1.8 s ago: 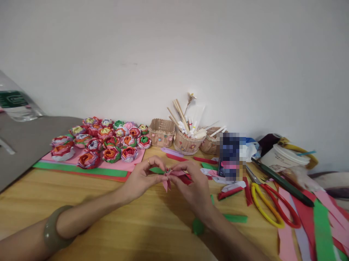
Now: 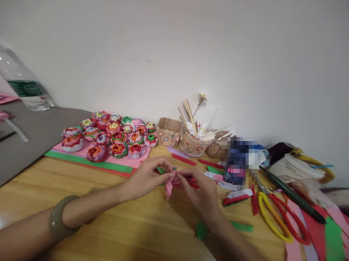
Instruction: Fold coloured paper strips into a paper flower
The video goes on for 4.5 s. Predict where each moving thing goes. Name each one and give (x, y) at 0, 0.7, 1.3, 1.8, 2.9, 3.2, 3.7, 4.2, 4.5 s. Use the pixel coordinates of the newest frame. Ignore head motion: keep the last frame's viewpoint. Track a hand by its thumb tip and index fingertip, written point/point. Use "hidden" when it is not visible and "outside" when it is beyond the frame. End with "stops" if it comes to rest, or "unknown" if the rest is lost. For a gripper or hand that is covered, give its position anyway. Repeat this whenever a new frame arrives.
pink paper flower with green leaves: (171, 182) (173, 186) (172, 186) (173, 180) (170, 170) (170, 169) (170, 167) (173, 180) (174, 181)
left hand: (175, 173)/(171, 175) (173, 177)/(170, 175) (174, 177)/(170, 178) (173, 169)/(173, 167) (166, 161)/(167, 164) (165, 160)/(164, 161) (170, 158)/(170, 160) (175, 174)/(172, 169) (173, 174)/(172, 173)
right hand: (179, 175)/(175, 176) (174, 175)/(175, 180) (178, 177)/(177, 181) (184, 176)/(179, 179) (173, 172)/(179, 184) (172, 173)/(178, 184) (191, 164)/(189, 164) (177, 175)/(177, 171) (177, 179)/(177, 179)

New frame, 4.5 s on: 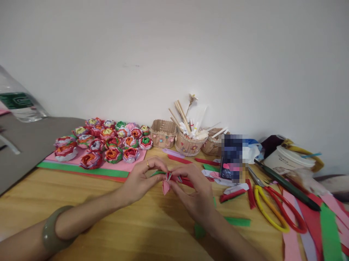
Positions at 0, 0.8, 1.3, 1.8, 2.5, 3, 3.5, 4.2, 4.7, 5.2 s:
pink paper flower with green leaves: (168, 181) (169, 181) (167, 187) (165, 189) (166, 185) (167, 184) (165, 176) (163, 175) (161, 166) (160, 174)
left hand: (167, 175)/(166, 174) (162, 180)/(165, 187) (169, 177)/(165, 175) (168, 177)/(165, 178) (169, 176)/(166, 176) (167, 172)/(167, 171) (163, 166)/(164, 166) (159, 162)/(157, 164) (157, 155)/(154, 157) (162, 161)/(160, 165)
right hand: (171, 179)/(170, 179) (174, 183)/(171, 189) (168, 175)/(170, 178) (170, 177)/(169, 182) (170, 175)/(170, 177) (173, 177)/(171, 181) (171, 171)/(170, 183) (163, 178)/(171, 189) (181, 167)/(181, 173) (168, 178)/(166, 170)

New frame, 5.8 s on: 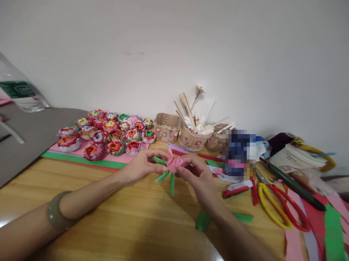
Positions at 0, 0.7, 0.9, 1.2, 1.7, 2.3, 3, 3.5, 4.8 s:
pink paper flower with green leaves: (173, 164) (174, 163) (174, 162) (173, 166) (173, 167) (173, 175) (168, 179) (168, 183) (169, 188)
left hand: (169, 170)/(170, 159) (174, 167)/(167, 161) (176, 167)/(168, 161) (175, 176)/(172, 168) (172, 170)/(168, 169) (171, 173)/(167, 171) (173, 172)/(169, 170) (173, 173)/(170, 169) (174, 173)/(170, 173)
right hand: (176, 166)/(178, 167) (177, 167)/(178, 166) (179, 169)/(181, 155) (176, 172)/(170, 171) (175, 171)/(177, 174) (177, 166)/(174, 164) (175, 173)/(178, 177) (175, 175)/(176, 177) (175, 174)/(174, 178)

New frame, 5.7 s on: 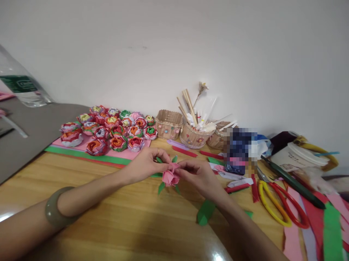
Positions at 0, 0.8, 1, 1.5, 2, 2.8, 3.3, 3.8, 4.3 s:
pink paper flower with green leaves: (171, 176) (171, 178) (172, 169) (170, 169) (169, 170) (175, 173) (175, 174) (176, 178) (174, 180)
left hand: (175, 166)/(171, 168) (174, 160)/(177, 160) (173, 160)/(171, 159) (169, 158)/(165, 161) (166, 155)/(162, 158) (175, 162)/(169, 160) (175, 162)/(173, 163) (176, 164)/(172, 164) (176, 166)/(171, 168)
right hand: (175, 169)/(171, 173) (180, 171)/(173, 172) (182, 163)/(178, 166) (171, 167)/(175, 178) (173, 173)/(174, 182) (178, 162)/(175, 161) (177, 165)/(177, 164) (175, 166)/(177, 164) (174, 171)/(181, 169)

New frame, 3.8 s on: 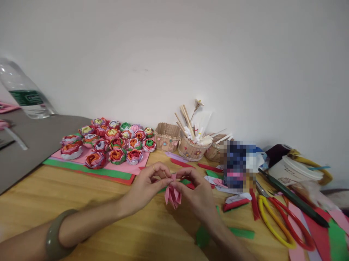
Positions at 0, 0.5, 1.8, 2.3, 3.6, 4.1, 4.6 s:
pink paper flower with green leaves: (173, 194) (171, 196) (171, 195) (169, 194) (169, 181) (167, 182) (163, 175)
left hand: (173, 178)/(170, 179) (174, 181)/(168, 182) (172, 185)/(170, 180) (171, 183)/(168, 183) (166, 174)/(166, 177) (162, 167)/(159, 171) (162, 160)/(155, 163)
right hand: (172, 181)/(175, 179) (171, 186)/(179, 184) (176, 179)/(175, 183) (172, 182)/(172, 183) (172, 178)/(171, 186) (169, 184)/(172, 193) (172, 186)/(175, 190)

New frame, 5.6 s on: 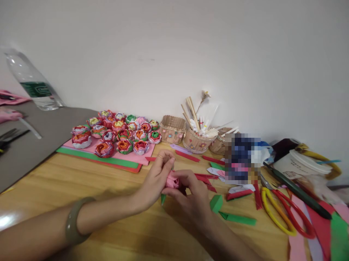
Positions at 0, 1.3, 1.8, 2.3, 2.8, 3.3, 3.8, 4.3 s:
pink paper flower with green leaves: (172, 181) (180, 170) (178, 168) (183, 179) (184, 179) (180, 182) (185, 180) (177, 180)
left hand: (174, 158)/(174, 161) (177, 165)/(186, 160) (179, 171)/(186, 157) (182, 185)/(184, 163) (181, 170)/(182, 168) (180, 167)/(178, 176) (183, 171)/(173, 165) (180, 171)/(176, 168)
right hand: (162, 187)/(168, 178) (178, 174)/(178, 163) (182, 171)/(184, 161) (169, 185)/(177, 167) (183, 174)/(179, 172) (181, 178)/(179, 184) (184, 177)/(182, 182) (186, 169)/(184, 166)

